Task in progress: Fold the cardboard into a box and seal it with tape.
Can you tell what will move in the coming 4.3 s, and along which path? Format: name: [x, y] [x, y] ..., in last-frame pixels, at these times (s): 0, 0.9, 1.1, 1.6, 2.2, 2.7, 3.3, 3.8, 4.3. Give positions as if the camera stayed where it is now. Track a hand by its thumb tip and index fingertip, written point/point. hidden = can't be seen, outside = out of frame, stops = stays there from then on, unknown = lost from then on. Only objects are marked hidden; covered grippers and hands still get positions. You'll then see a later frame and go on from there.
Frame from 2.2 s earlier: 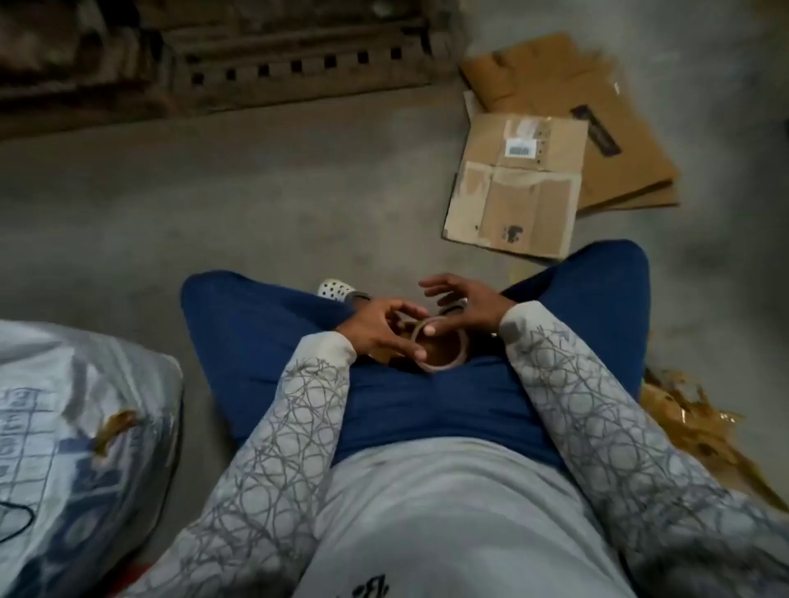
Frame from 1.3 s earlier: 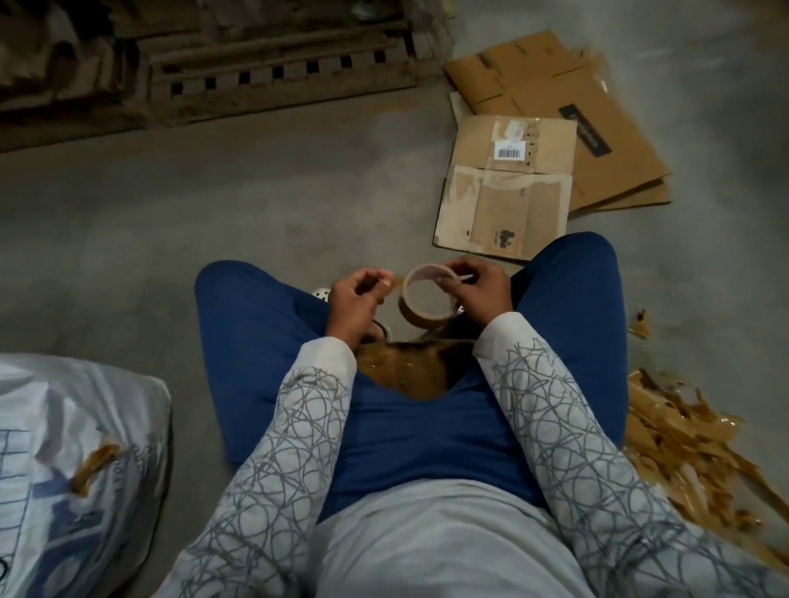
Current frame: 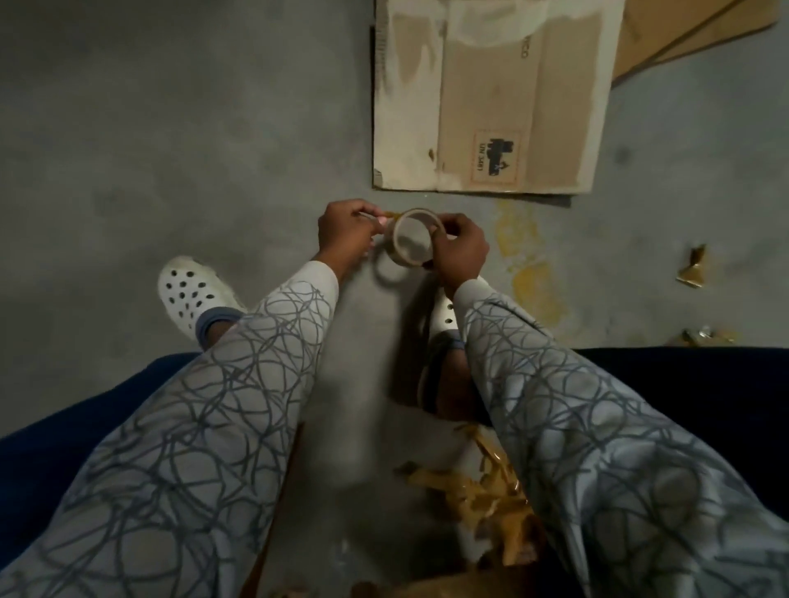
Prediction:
brown packing tape roll: [415, 238] [434, 226] stops
light brown cardboard box: [493, 62] [493, 62] [491, 61] outside [147, 370] [174, 430] [298, 426] [252, 434] [266, 415]
left hand: [384, 221]/[385, 219] [417, 200]/[411, 153] [421, 186]/[416, 141] [458, 72]/[440, 46] [239, 591]/[254, 383] [225, 579]/[212, 477] [314, 594]/[300, 478] [300, 588]/[291, 495] [310, 544]/[281, 467]
right hand: [431, 231]/[431, 225] [516, 163]/[539, 192] [523, 162]/[513, 174] [472, 89]/[474, 87] [300, 464]/[316, 476] [321, 538]/[295, 457] [234, 547]/[321, 407] [242, 529]/[250, 462] [262, 502]/[262, 455]

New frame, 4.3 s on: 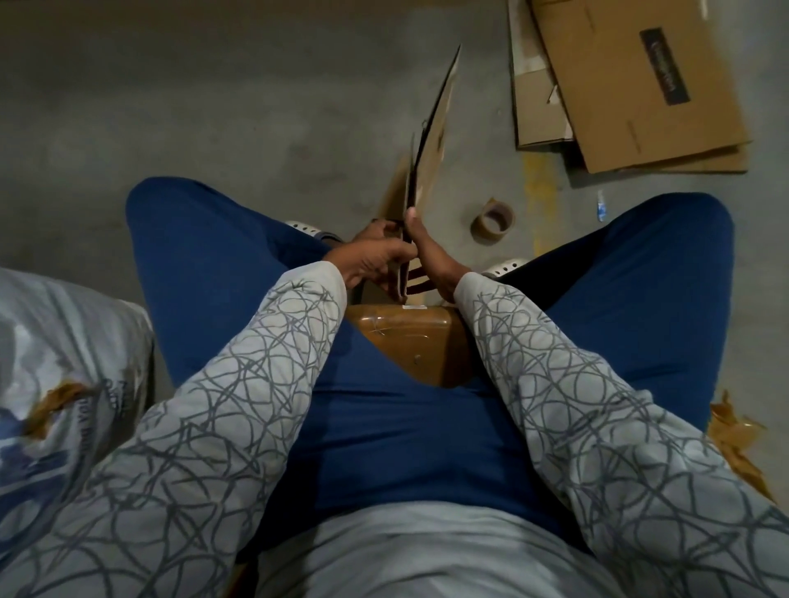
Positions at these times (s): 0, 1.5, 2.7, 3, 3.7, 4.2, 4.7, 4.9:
light brown cardboard box: [422, 185] [395, 127] [396, 146] [394, 154] [399, 147] [391, 153] [394, 160] [401, 155]
left hand: [417, 255]/[405, 234] [310, 144]/[306, 142] [395, 244]/[386, 192] [397, 252]/[391, 210] [392, 150]/[375, 87] [393, 180]/[381, 142] [351, 187]/[313, 159] [409, 191]/[382, 161]
right hand: [413, 210]/[394, 230] [436, 218]/[449, 203] [414, 206]/[410, 198] [403, 234]/[411, 225] [416, 212]/[422, 181] [429, 210]/[434, 177] [450, 198]/[472, 158] [434, 221]/[444, 180]

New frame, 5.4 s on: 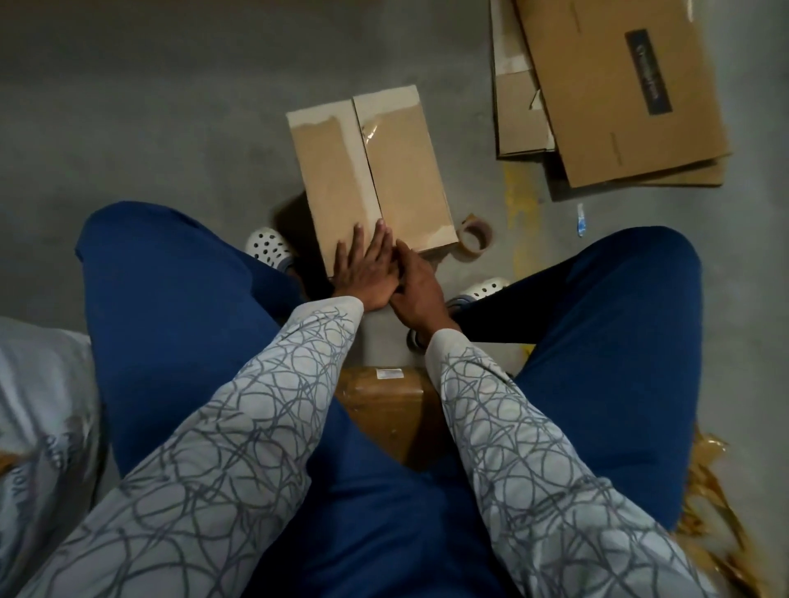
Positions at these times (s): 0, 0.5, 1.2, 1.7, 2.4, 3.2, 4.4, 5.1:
brown packing tape roll: [472, 238] [472, 238] [476, 234] [501, 186] [418, 155] [370, 168] [372, 156] [354, 134]
left hand: [400, 262]/[386, 229] [427, 242]/[415, 214] [484, 234]/[477, 217] [495, 185]/[507, 179] [385, 107]/[383, 137] [357, 112]/[360, 110] [356, 89]/[354, 89] [351, 92]/[351, 86]
right hand: [385, 287]/[399, 250] [433, 255]/[442, 229] [497, 221]/[509, 230] [502, 200]/[514, 196] [410, 205]/[436, 120] [352, 189]/[381, 163] [357, 165]/[358, 111] [343, 141]/[350, 80]

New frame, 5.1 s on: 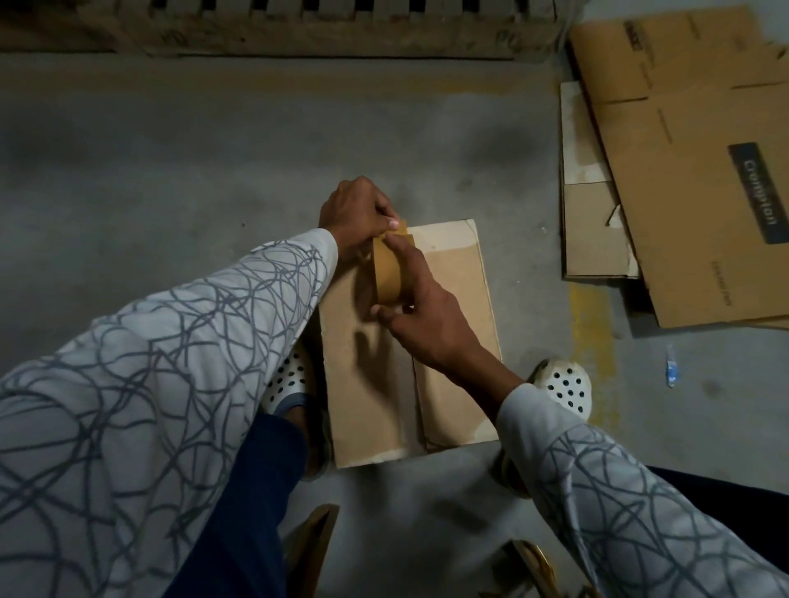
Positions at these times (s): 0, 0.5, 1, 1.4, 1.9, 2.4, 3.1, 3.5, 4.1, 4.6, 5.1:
brown packing tape roll: [393, 271] [392, 271] [391, 276] [391, 288] [398, 395] [403, 411] [411, 477] [419, 496] [427, 588] outside [427, 597]
light brown cardboard box: [411, 342] [410, 344] [411, 352] [413, 354] [418, 351] [413, 354] [413, 352] [415, 359] [411, 367] [413, 368] [408, 385]
left hand: [394, 226]/[395, 218] [400, 227]/[390, 226] [393, 244]/[399, 237] [392, 248]/[390, 243] [396, 245]/[392, 244] [389, 310]/[398, 275] [357, 355]/[411, 310] [371, 417]/[436, 390] [379, 471]/[441, 432] [377, 510]/[428, 459] [415, 518]/[415, 477]
right hand: [375, 308]/[392, 234] [376, 308]/[396, 232] [372, 313]/[394, 236] [381, 321]/[393, 250] [376, 395]/[406, 339] [377, 400]/[414, 341] [386, 452]/[414, 412] [396, 458]/[431, 426] [405, 539]/[430, 496] [394, 565]/[446, 495] [387, 552]/[444, 489]

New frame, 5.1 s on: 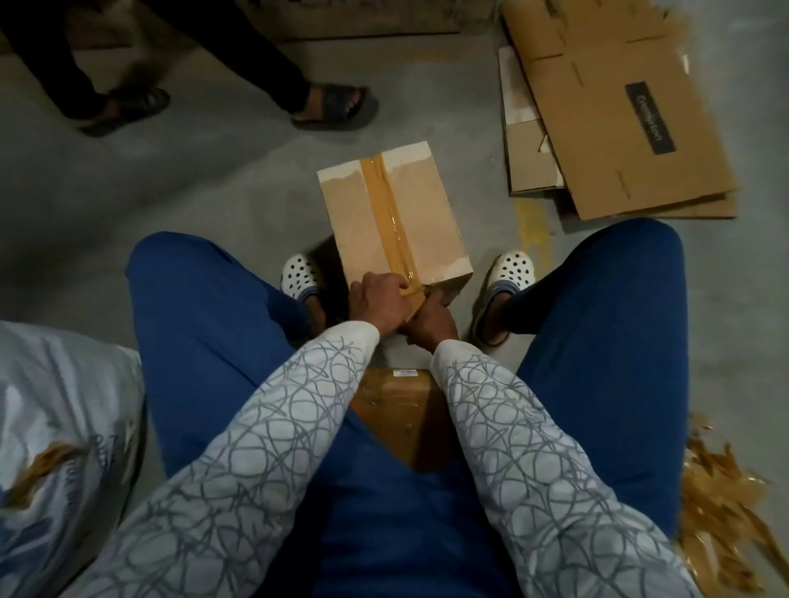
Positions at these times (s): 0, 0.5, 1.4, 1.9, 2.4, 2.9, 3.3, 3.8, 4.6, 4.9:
brown packing tape roll: [413, 306] [424, 314] hidden hidden hidden hidden hidden [427, 313] [412, 332] [415, 325]
light brown cardboard box: [394, 226] [394, 233] [327, 251] stops
small cutter blade with blue grip: [593, 247] [593, 247] [593, 247] [593, 247] [587, 241] [592, 236] [578, 207] [456, 200] [442, 278] [438, 272]
left hand: [405, 296]/[404, 281] [412, 329]/[423, 306] [582, 260]/[583, 243] [567, 264]/[589, 246] [564, 252]/[578, 240] [558, 230]/[561, 232] [569, 212]/[567, 215] [459, 235]/[462, 229] [416, 313]/[405, 316] [407, 319]/[407, 315]
right hand: [390, 324]/[424, 300] [413, 332]/[436, 301] [638, 251]/[639, 255] [591, 258]/[607, 262] [586, 256]/[592, 260] [582, 249]/[578, 256] [561, 215]/[557, 218] [469, 227]/[468, 226] [462, 278]/[457, 264] [459, 274]/[456, 268]

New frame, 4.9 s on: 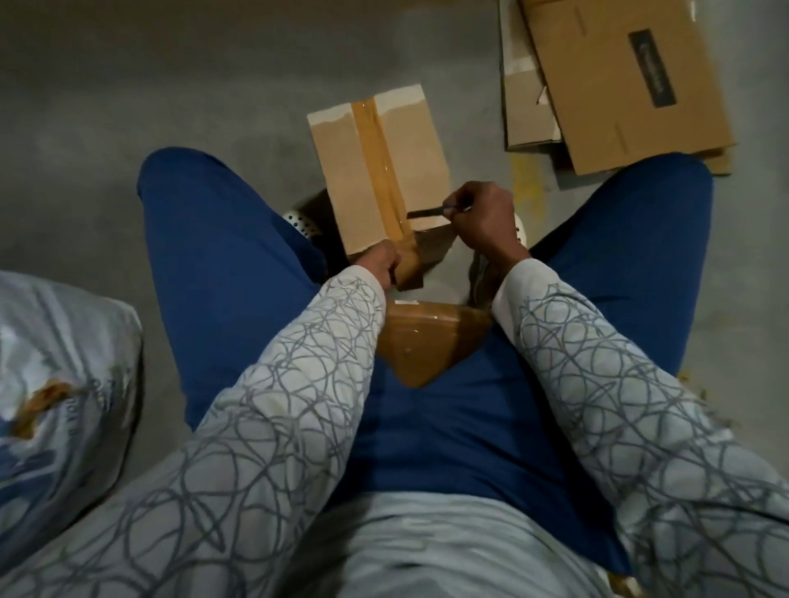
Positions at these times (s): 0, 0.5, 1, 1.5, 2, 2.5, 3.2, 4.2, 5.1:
brown packing tape roll: [406, 266] [410, 273] [411, 278] [409, 274] [387, 205] [386, 205] [384, 247] [375, 240] [391, 214]
light brown cardboard box: [381, 176] [386, 179] [389, 181] [398, 177] [400, 112] [395, 107] stops
small cutter blade with blue grip: [429, 212] [419, 227] [414, 236] [402, 237] [394, 184] [393, 171] [394, 160] [389, 162] [420, 178]
left hand: [398, 262]/[398, 260] [404, 276]/[405, 273] [402, 276]/[407, 275] [403, 275]/[408, 277] [384, 206]/[386, 195] [386, 198]/[380, 198] [381, 221]/[382, 228] [372, 220]/[373, 227] [385, 199]/[383, 200]
right hand: [450, 214]/[447, 208] [432, 223]/[429, 215] [425, 243]/[424, 232] [411, 248]/[421, 235] [405, 188]/[410, 190] [410, 180]/[412, 171] [409, 165]/[410, 159] [394, 185]/[401, 169] [393, 182]/[397, 206]

